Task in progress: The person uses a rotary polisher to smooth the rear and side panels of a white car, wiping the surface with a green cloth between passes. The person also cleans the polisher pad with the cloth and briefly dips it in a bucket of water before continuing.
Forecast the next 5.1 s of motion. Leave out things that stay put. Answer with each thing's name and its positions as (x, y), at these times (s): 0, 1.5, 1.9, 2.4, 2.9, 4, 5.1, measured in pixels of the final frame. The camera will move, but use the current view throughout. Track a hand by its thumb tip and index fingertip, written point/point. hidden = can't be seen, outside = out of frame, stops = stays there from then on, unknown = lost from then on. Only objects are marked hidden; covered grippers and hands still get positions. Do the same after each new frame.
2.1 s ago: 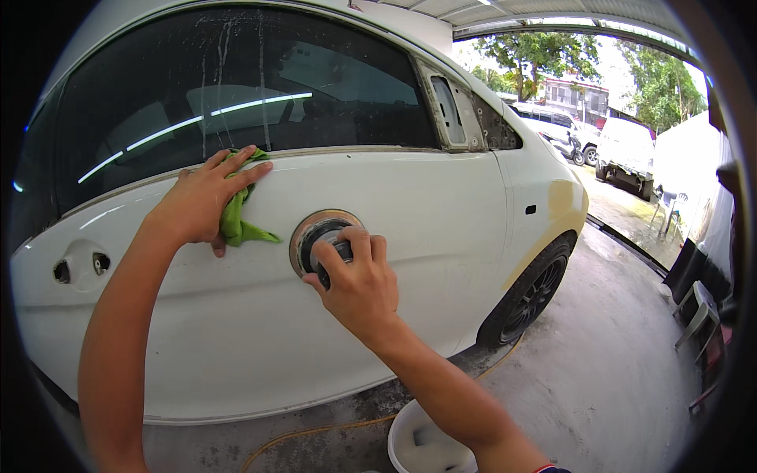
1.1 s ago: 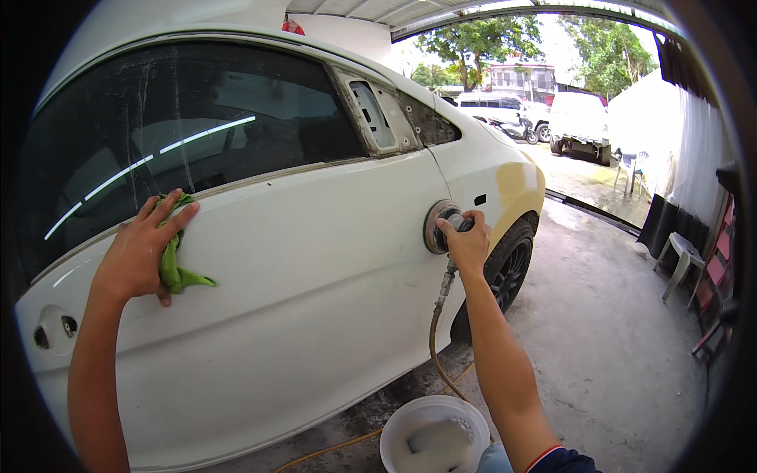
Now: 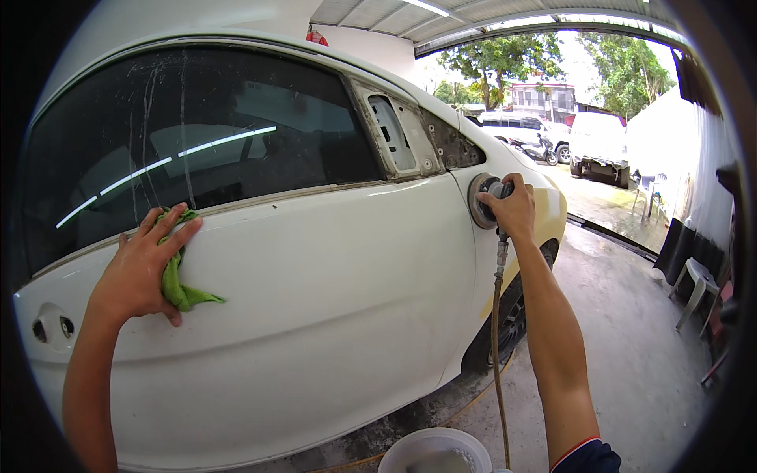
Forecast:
pneumatic rotary polisher: (490, 199) (307, 303) (512, 313) (550, 378) (505, 362) (469, 367) (467, 393)
green cloth: (180, 270) (183, 267) (181, 255) (429, 371) (458, 386) (413, 391) (448, 431)
red sanding disc: hidden (481, 255) (481, 255) (481, 255) (467, 363) (423, 369) (519, 405)
left hand: (171, 333)/(193, 226) (173, 326)/(200, 220) (191, 280)/(191, 228) (434, 376)/(426, 370) (448, 365)/(458, 371) (397, 367)/(398, 360) (463, 394)/(460, 377)
right hand: (482, 197)/(506, 183) (297, 332)/(300, 306) (511, 317)/(541, 320) (552, 374)/(565, 385) (500, 373)/(527, 360) (467, 379)/(499, 363) (494, 380)/(470, 365)

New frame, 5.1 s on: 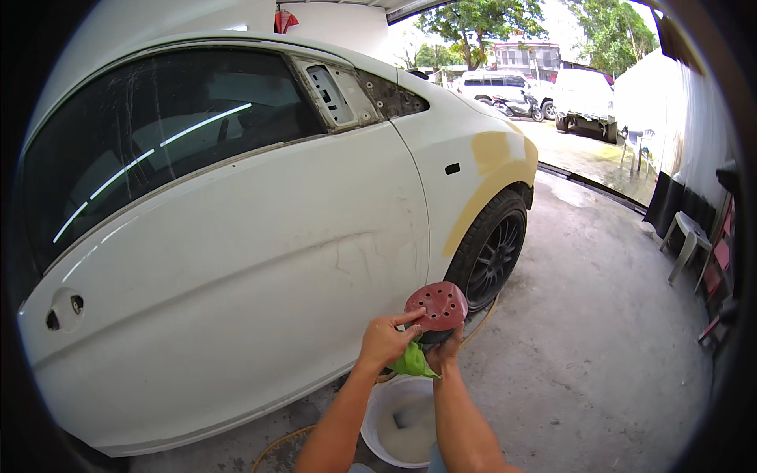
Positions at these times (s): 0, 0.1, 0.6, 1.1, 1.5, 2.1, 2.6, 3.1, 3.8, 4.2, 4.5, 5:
pneumatic rotary polisher: (438, 328) (436, 326) (444, 317) (443, 324) (442, 324) (437, 316) (438, 313) (442, 311) (456, 309) (446, 280) (403, 258) (390, 203)
green cloth: (413, 361) (410, 350) (406, 350) (420, 352) (417, 353) (412, 361) (413, 368) (405, 316) (422, 282) (425, 256) (335, 178) (235, 175)
red sanding disc: (435, 306) (433, 306) (420, 301) (437, 303) (436, 303) (435, 308) (437, 310) (438, 312) (456, 307) (442, 272) hidden hidden
left hand: (423, 322)/(420, 307) (422, 314)/(420, 305) (408, 318)/(407, 301) (422, 325)/(419, 308) (420, 327)/(417, 310) (426, 339)/(420, 316) (426, 340)/(421, 319) (399, 267)/(400, 267) (417, 269)/(412, 254) (417, 246)/(414, 236) (366, 197)/(356, 183) (248, 193)/(250, 165)
right hand: (462, 314)/(439, 300) (463, 313)/(439, 296) (467, 312)/(446, 297) (463, 309)/(444, 299) (463, 309)/(447, 299) (463, 308)/(447, 296) (464, 307)/(445, 296) (466, 303)/(447, 293) (483, 303)/(461, 288) (470, 278)/(472, 274) (403, 263)/(433, 251) (388, 200)/(410, 185)

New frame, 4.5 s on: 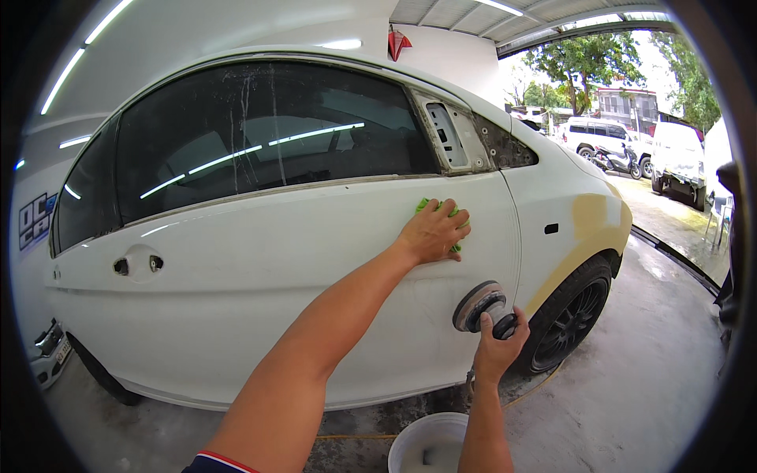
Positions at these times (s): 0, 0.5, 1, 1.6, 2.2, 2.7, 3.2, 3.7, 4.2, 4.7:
pneumatic rotary polisher: (486, 311) (486, 256) (297, 260) (506, 258) (388, 310) (392, 303) (438, 300) (455, 295) (461, 292) (469, 273)
green cloth: (440, 220) (346, 196) (194, 253) (190, 259) (330, 210) (339, 212) (366, 226) (361, 226) stops
left hand: (466, 246)/(459, 230) (354, 216)/(361, 191) (202, 267)/(207, 249) (195, 268)/(196, 249) (329, 226)/(348, 213) (335, 227)/(359, 214) (359, 240)/(383, 228) (356, 240)/(379, 229) stops
right hand: (485, 316)/(515, 310) (486, 253)/(508, 242) (282, 279)/(283, 258) (503, 251)/(526, 250) (374, 325)/(389, 311) (373, 320)/(384, 311) (427, 304)/(445, 297) (445, 296)/(466, 289) (443, 298)/(469, 290) (450, 283)/(478, 268)

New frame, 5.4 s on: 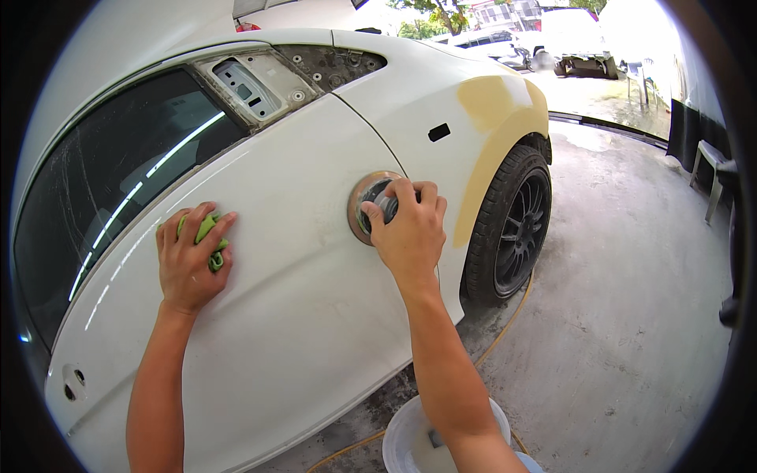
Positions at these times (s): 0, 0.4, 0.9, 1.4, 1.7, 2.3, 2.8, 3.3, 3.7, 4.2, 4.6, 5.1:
pneumatic rotary polisher: (381, 207) (395, 216) (402, 213) (385, 180) (417, 210) (411, 216) (336, 268) (275, 323) (209, 364) (376, 262) (237, 347) (250, 336)
green cloth: (209, 236) (235, 229) (236, 227) (240, 228) (240, 227) (148, 295) (184, 269) (164, 284) (164, 294) (139, 318) stops
left hand: (218, 248)/(227, 218) (243, 243)/(255, 216) (245, 244)/(256, 218) (247, 246)/(259, 219) (247, 245)/(259, 221) (155, 314)/(165, 295) (194, 280)/(192, 263) (173, 300)/(167, 282) (170, 310)/(162, 294) (149, 331)/(137, 315) stops
right hand: (369, 210)/(389, 193) (388, 216)/(402, 209) (399, 210)/(412, 205) (384, 175)/(402, 167) (422, 199)/(435, 198) (411, 206)/(425, 202) (331, 275)/(345, 266) (275, 333)/(277, 328) (217, 384)/(208, 382) (373, 267)/(386, 254) (250, 371)/(241, 363) (266, 361)/(256, 356)

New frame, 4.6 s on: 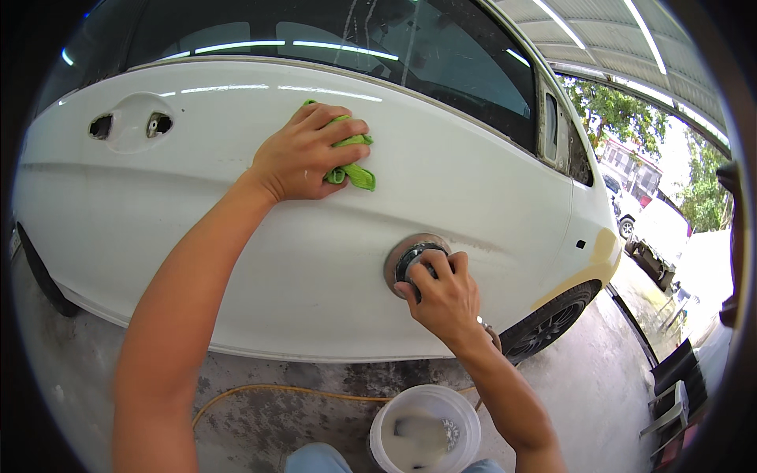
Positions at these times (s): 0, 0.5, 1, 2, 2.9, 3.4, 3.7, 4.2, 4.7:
pneumatic rotary polisher: (418, 264) (430, 263) (540, 262) (388, 207) (520, 250) (480, 272) (378, 252) (422, 259) (459, 254)
left hand: (341, 174)/(358, 156) (343, 173)/(358, 156) (344, 170)/(359, 155) (347, 162)/(365, 133) (347, 159)/(359, 143) (348, 164)/(363, 146) (343, 170)/(357, 152) (346, 165)/(354, 152) (339, 161)/(350, 149)
right hand: (402, 286)/(414, 278) (417, 288)/(427, 281) (529, 272)/(554, 263) (384, 245)/(374, 244) (502, 267)/(518, 264) (475, 279)/(490, 280) (362, 274)/(369, 271) (405, 273)/(411, 270) (444, 269)/(451, 270)

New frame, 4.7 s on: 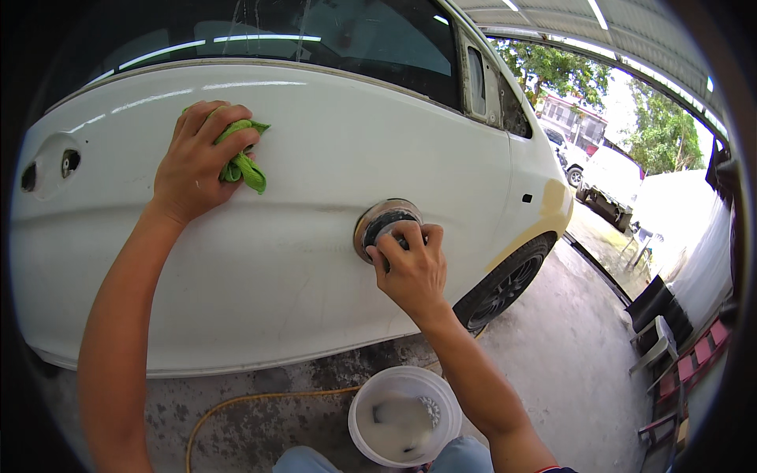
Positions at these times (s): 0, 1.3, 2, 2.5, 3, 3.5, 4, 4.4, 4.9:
pneumatic rotary polisher: (388, 231) (423, 242) (440, 249) (436, 245) (445, 243) (437, 244) (467, 245) (409, 246) (469, 248)
green cloth: (244, 157) (260, 159) (319, 177) (312, 175) (308, 175) (307, 175) (314, 180) (426, 159) (427, 140)
left hand: (240, 157)/(247, 141) (259, 159)/(269, 141) (315, 175)/(327, 163) (308, 174)/(321, 164) (304, 175)/(317, 167) (302, 176)/(316, 167) (314, 190)/(322, 175) (421, 183)/(430, 182) (443, 194)/(443, 184)
right hand: (375, 250)/(383, 250) (415, 246)/(424, 248) (439, 246)/(447, 247) (429, 242)/(438, 245) (441, 242)/(450, 244) (426, 246)/(437, 247) (462, 241)/(472, 246) (392, 257)/(404, 257) (470, 246)/(478, 250)

